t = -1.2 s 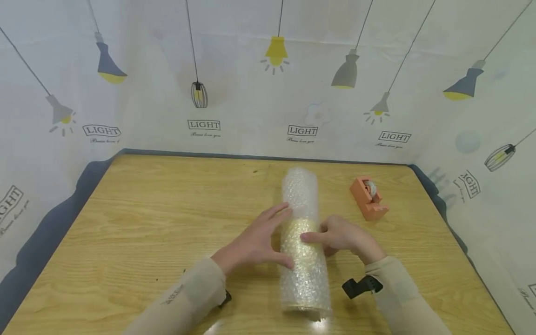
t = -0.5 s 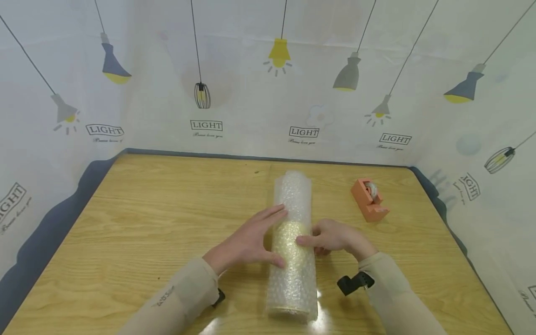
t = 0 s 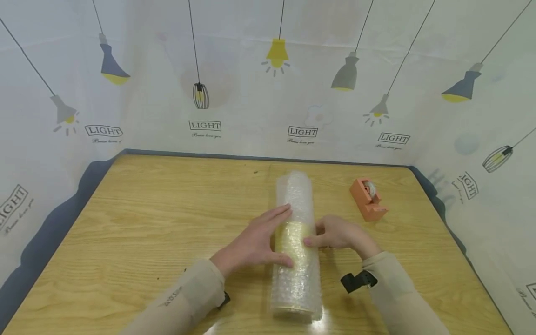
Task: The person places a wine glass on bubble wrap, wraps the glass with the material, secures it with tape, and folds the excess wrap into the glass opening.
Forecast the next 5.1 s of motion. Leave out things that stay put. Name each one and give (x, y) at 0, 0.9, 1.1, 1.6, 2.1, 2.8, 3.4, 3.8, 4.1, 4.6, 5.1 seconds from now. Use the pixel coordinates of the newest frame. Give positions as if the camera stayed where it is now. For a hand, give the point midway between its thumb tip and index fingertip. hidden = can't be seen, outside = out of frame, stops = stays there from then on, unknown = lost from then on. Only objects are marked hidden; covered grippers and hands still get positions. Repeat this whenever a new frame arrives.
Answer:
right hand: (307, 239) (318, 242) (314, 239) (314, 237) (325, 221) (373, 198) (368, 206) (369, 207) (369, 207) (367, 201) (373, 198)

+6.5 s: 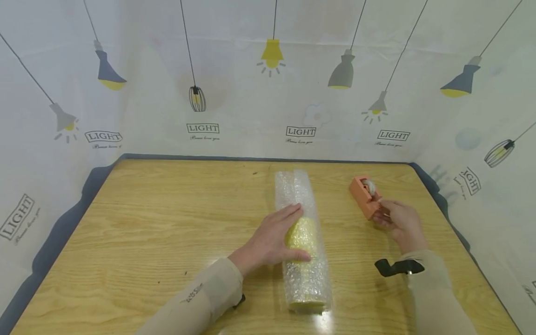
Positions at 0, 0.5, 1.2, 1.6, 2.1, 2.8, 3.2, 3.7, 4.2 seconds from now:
right hand: (373, 198) (373, 198) (366, 201) (362, 201) (362, 208) (359, 213) (360, 213) (362, 214) (366, 220)

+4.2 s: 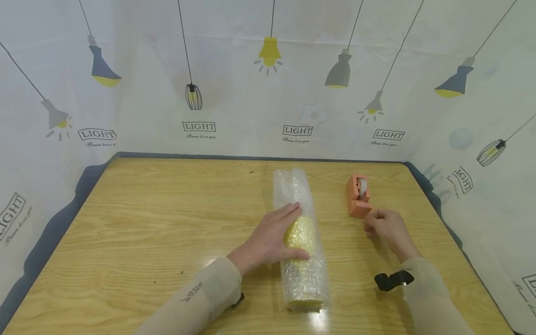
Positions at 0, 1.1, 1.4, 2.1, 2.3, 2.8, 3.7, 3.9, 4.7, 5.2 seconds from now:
right hand: (362, 219) (334, 216) (327, 220) (308, 232) (304, 233) (303, 231) (301, 232) (302, 233) (304, 237) (308, 234)

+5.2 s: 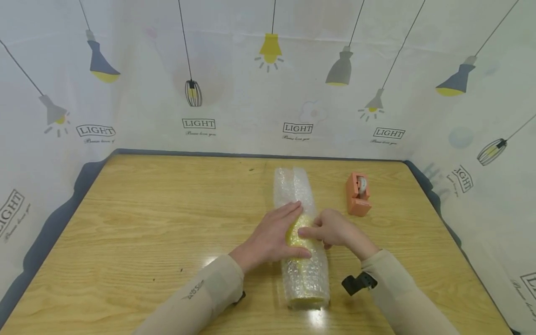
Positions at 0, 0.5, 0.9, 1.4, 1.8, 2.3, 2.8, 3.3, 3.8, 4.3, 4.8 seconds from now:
yellow glass in bubble wrap: (301, 239) (300, 239) (299, 239) (299, 239) (297, 238) (292, 218) (286, 198) (284, 189) (280, 190) (279, 194) (276, 193)
right hand: (308, 232) (312, 232) (313, 231) (307, 230) (300, 227) (296, 207) (292, 192) (290, 185) (287, 190) (286, 197) (289, 188)

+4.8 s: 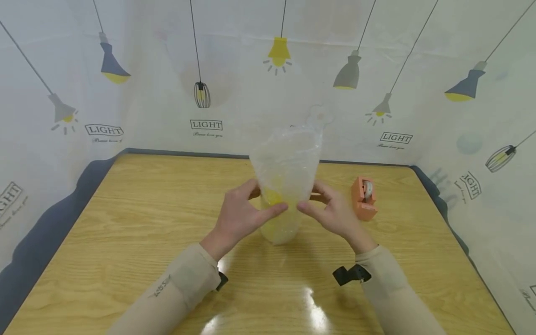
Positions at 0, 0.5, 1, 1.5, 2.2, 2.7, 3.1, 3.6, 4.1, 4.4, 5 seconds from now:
yellow glass in bubble wrap: (283, 195) (282, 197) (282, 199) (281, 199) (281, 201) (281, 202) stops
left hand: (280, 194) (278, 189) (274, 191) (271, 190) (268, 191) (273, 186) (273, 178) (275, 181) stops
right hand: (295, 191) (294, 187) (293, 189) (290, 189) (290, 188) (289, 189) (290, 189) (295, 186) (289, 189) (288, 188) (289, 182)

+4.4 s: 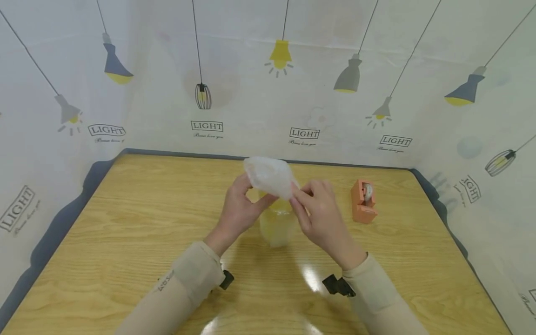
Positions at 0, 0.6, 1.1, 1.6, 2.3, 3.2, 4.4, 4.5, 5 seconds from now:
left hand: (276, 184) (278, 185) (279, 184) (274, 181) (278, 186) (280, 184) (278, 196) (279, 200) (280, 209)

